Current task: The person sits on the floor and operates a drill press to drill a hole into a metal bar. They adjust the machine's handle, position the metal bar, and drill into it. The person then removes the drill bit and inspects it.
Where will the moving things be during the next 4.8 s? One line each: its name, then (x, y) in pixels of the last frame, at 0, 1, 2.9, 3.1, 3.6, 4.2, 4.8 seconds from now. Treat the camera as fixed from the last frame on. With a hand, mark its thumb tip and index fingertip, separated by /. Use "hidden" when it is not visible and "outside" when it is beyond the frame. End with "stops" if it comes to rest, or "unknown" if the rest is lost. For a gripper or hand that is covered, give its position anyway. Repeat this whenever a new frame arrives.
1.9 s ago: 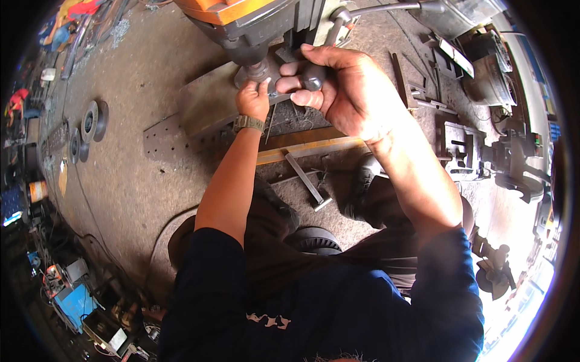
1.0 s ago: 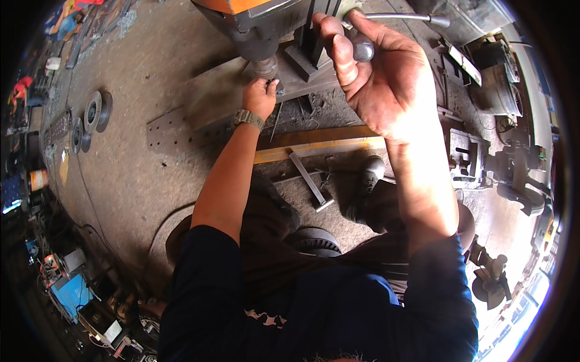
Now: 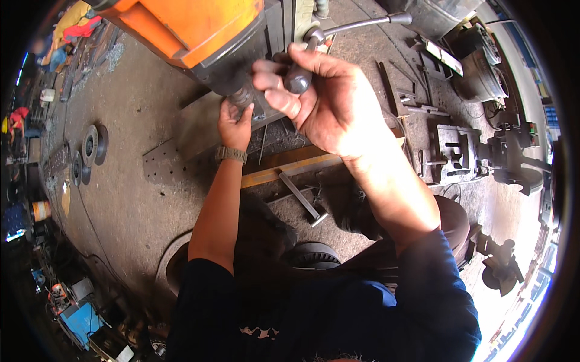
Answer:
drill press feed handle with knobs: (314, 39) (317, 39) (320, 36) (314, 33) (321, 36) (316, 39) (327, 39)
steel twist drill bit: hidden hidden hidden hidden hidden (215, 159) (155, 176)
left hand: (252, 104)/(238, 94) (252, 104)/(251, 99) (261, 95)/(251, 81) (256, 97)/(249, 80) (258, 108)/(255, 104) (202, 133)/(207, 135) (128, 172)/(133, 160)
right hand: (303, 47)/(276, 53) (305, 57)/(298, 70) (295, 59)/(287, 72) (296, 50)/(288, 64) (311, 47)/(303, 56) (318, 100)/(325, 92) (387, 24)/outside

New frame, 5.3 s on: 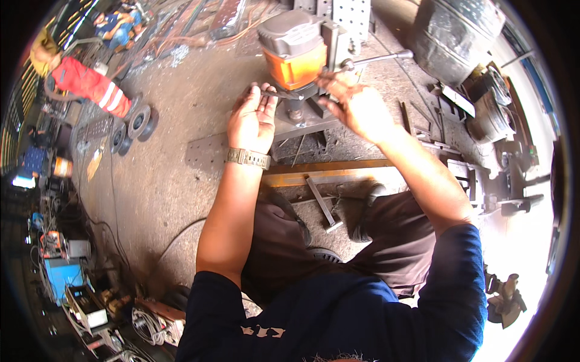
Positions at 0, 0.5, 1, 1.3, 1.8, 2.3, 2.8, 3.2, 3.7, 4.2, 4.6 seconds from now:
steel twist drill bit: (275, 94) (382, 98) (390, 99) (385, 103) (384, 109) (384, 116) (383, 115) (382, 117) (385, 116) (380, 114) (374, 113)
left hand: (253, 88)/(254, 85) (359, 103)/(369, 98) (384, 107)/(386, 94) (380, 110)/(381, 97) (381, 111)/(380, 103) (372, 109)/(380, 109) (381, 115)/(380, 109) (361, 102)/(368, 103) (373, 111)/(374, 105) (377, 117)/(375, 105) (370, 114)/(370, 100)
right hand: (322, 105)/(320, 84) (385, 97)/(380, 87) (385, 110)/(387, 99) (382, 114)/(384, 102) (382, 115)/(387, 105) (379, 119)/(388, 114) (376, 120)/(385, 114) (376, 117)/(386, 114) (375, 119)/(390, 118) (373, 120)/(389, 118) (367, 123)/(374, 116)

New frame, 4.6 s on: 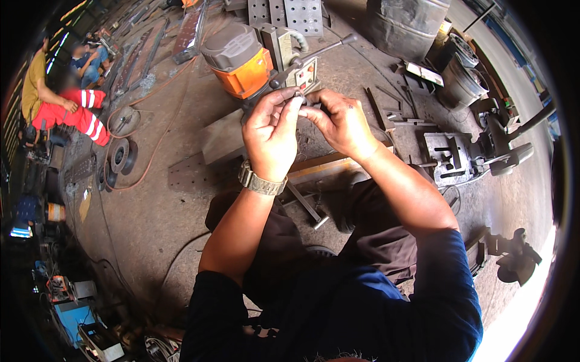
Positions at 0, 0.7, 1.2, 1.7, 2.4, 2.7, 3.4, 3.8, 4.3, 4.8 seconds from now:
steel twist drill bit: (305, 100) (297, 108) (309, 102) (309, 109) (301, 110) (300, 106) (297, 114) (295, 112) (296, 113) (300, 112)
left hand: (298, 102)/(295, 89) (279, 101)/(282, 97) (287, 103)/(285, 83) (297, 107)/(295, 98) (285, 106)/(292, 99) (290, 110)/(292, 97) (278, 106)/(285, 103) (281, 106)/(286, 104) (284, 108)/(288, 106) (291, 112)/(293, 103)
right hand: (303, 112)/(310, 103) (299, 122)/(307, 112) (305, 115)/(314, 106) (301, 119)/(310, 109) (299, 120)/(304, 109) (300, 116)/(299, 105) (301, 124)/(290, 107) (300, 126)/(289, 109) (302, 122)/(294, 110) (304, 121)/(300, 108)

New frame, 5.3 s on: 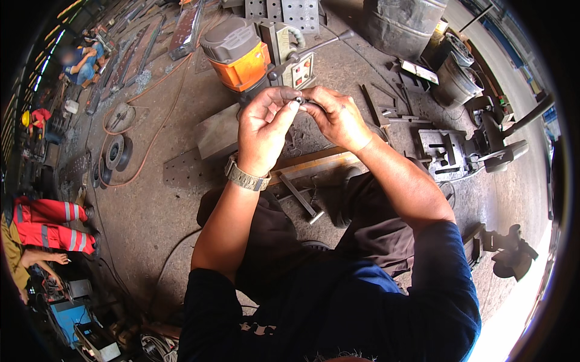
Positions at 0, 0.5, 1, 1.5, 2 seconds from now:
steel twist drill bit: (302, 101) (302, 101) (300, 100) (308, 103) (294, 145)
left hand: (294, 104)/(296, 94) (291, 104)/(296, 94) (286, 102)/(292, 91) (285, 98)/(291, 93) (148, 218)/(166, 206)
right hand: (303, 108)/(302, 97) (303, 110)/(305, 98) (300, 112)/(307, 99) (307, 112)/(313, 98) (288, 145)/(280, 141)

